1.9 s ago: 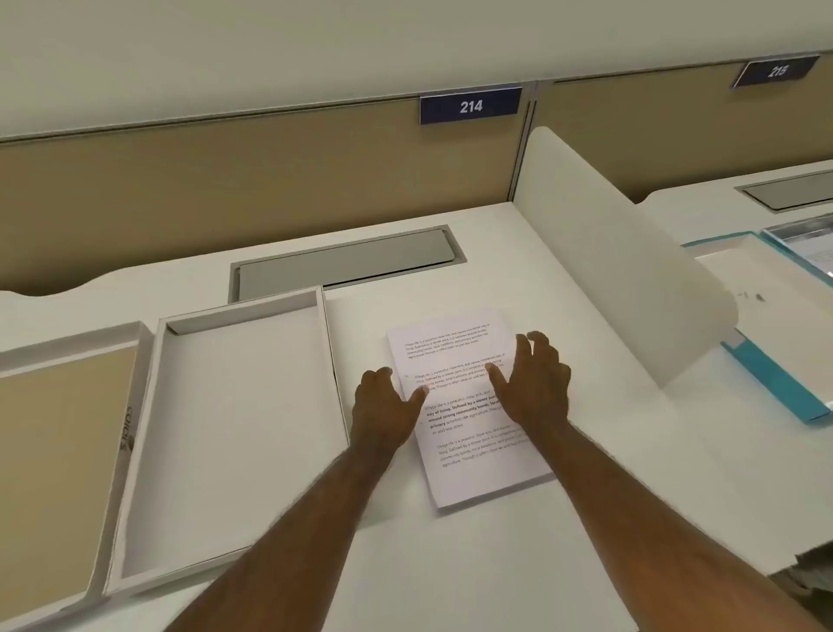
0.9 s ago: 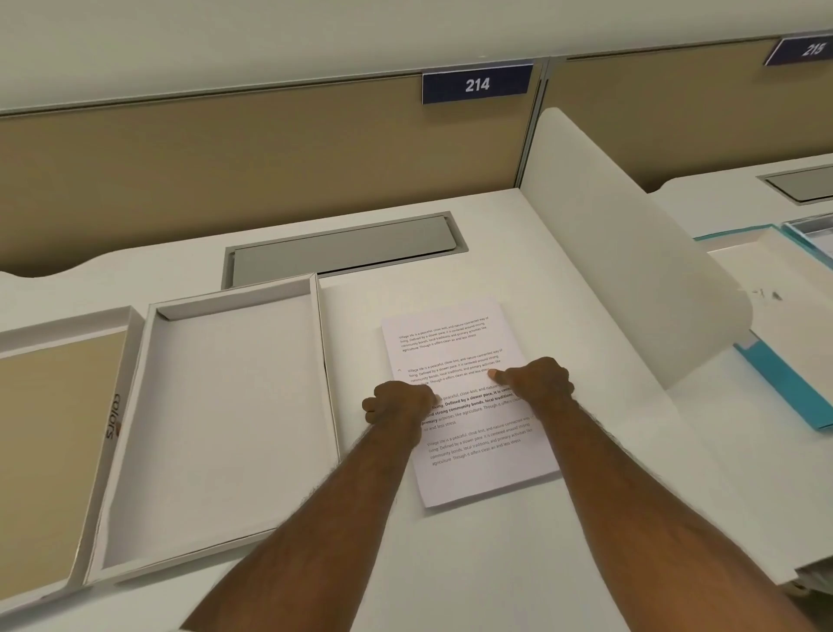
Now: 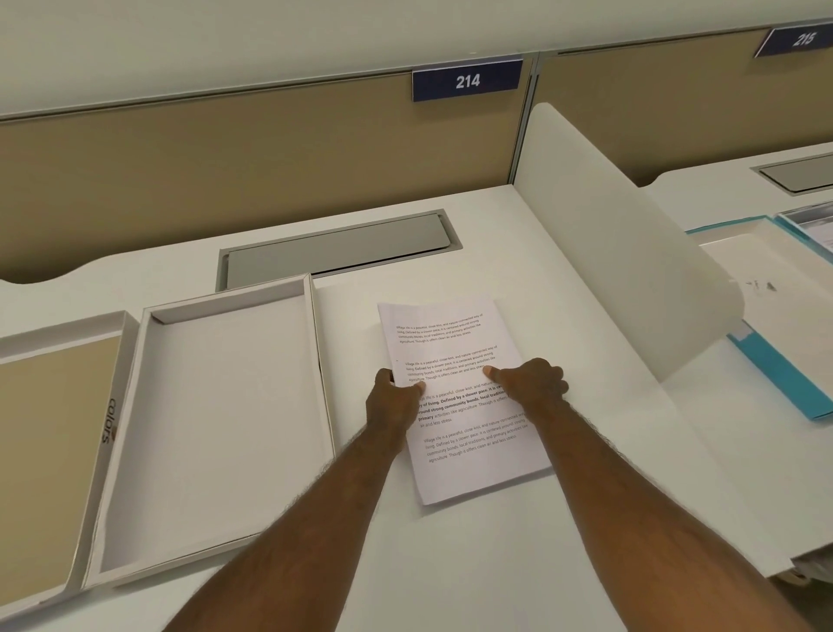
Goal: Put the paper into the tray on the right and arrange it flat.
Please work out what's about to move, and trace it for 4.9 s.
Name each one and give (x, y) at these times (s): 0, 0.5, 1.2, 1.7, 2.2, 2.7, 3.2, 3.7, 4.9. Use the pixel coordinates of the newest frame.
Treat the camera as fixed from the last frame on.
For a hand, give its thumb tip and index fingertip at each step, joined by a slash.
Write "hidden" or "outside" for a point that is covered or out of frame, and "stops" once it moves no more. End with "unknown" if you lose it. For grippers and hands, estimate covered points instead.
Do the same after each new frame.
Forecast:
stack of printed paper: (462, 395) (458, 381) (330, 366) (134, 378) (138, 408) (146, 413) (162, 376) (212, 400) (207, 411)
left hand: (420, 384)/(406, 379) (415, 383)/(401, 369) (265, 370)/(250, 354) (87, 405)/(75, 378) (93, 428)/(80, 399) (88, 430)/(90, 404) (98, 395)/(100, 373) (162, 408)/(148, 414) (203, 530)/(177, 419)
right hand: (485, 367)/(529, 375) (490, 345)/(512, 361) (374, 322)/(394, 317) (216, 350)/(236, 334) (215, 390)/(241, 371) (231, 395)/(246, 372) (247, 355)/(258, 354) (271, 370)/(284, 371) (231, 510)/(269, 388)

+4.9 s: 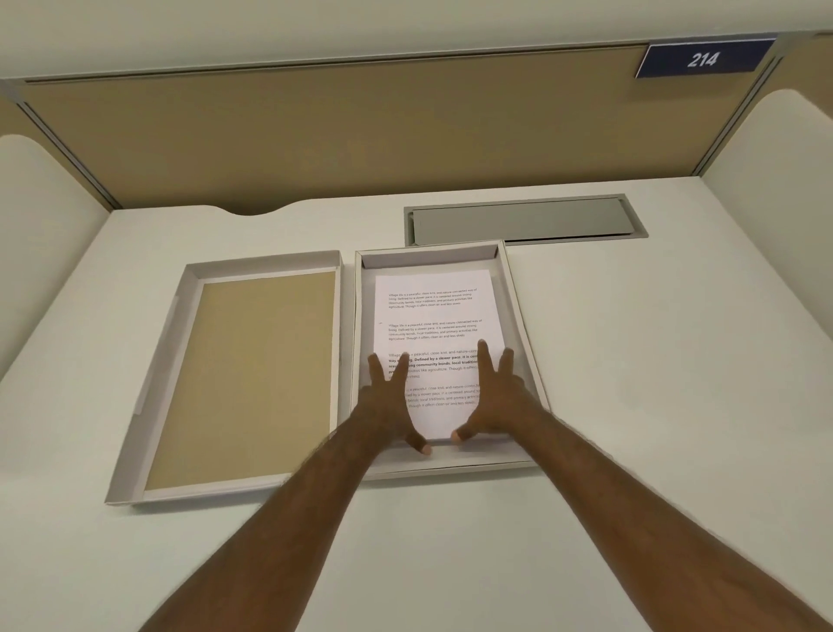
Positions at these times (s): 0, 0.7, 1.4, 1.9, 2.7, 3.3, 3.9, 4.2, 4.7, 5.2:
left hand: (431, 453)/(398, 353) (400, 454)/(390, 360) (401, 458)/(383, 371) (402, 430)/(387, 349) (415, 308)/(388, 269) (410, 314)/(394, 276) (407, 315)/(401, 272) (408, 315)/(401, 271) (397, 282)/(380, 231) (178, 400)/(141, 382)
right hand: (454, 441)/(483, 341) (489, 444)/(474, 341) (496, 449)/(471, 340) (472, 439)/(474, 341) (457, 299)/(489, 258) (460, 297)/(472, 267) (461, 298)/(472, 280) (462, 297)/(473, 278) (416, 275)/(438, 239) (266, 376)/(272, 343)

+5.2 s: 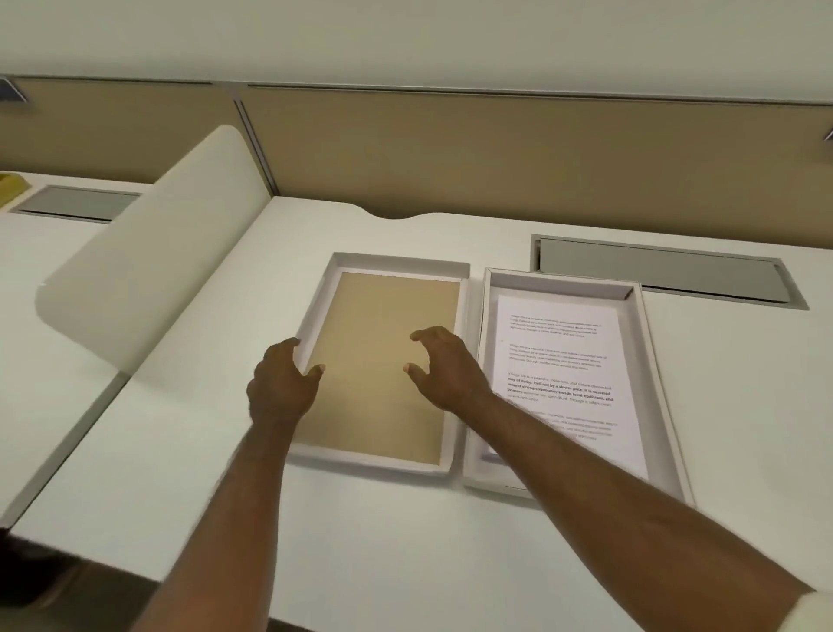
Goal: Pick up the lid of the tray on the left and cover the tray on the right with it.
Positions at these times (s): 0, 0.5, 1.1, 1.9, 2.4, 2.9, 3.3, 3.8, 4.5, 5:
green and white box lid with brown inside: (381, 360) (374, 359) (347, 321) (409, 165) (561, 166) (569, 276) (570, 307) (566, 333) (565, 357) (566, 378)
left hand: (322, 368)/(295, 345) (259, 428)/(264, 431) (218, 358)/(226, 343) (340, 283)/(380, 281) (461, 240)/(466, 242) (496, 284)/(488, 272) (503, 301)/(494, 303) (495, 324)/(486, 317) (479, 353)/(478, 345) (477, 388)/(462, 373)
right hand: (407, 365)/(413, 336) (317, 393)/(332, 383) (252, 260)/(274, 294) (496, 172)/(468, 133) (765, 196)/(744, 167) (692, 301)/(691, 286) (682, 321)/(682, 315) (674, 352)/(671, 349) (673, 378)/(665, 375) (671, 408)/(674, 405)

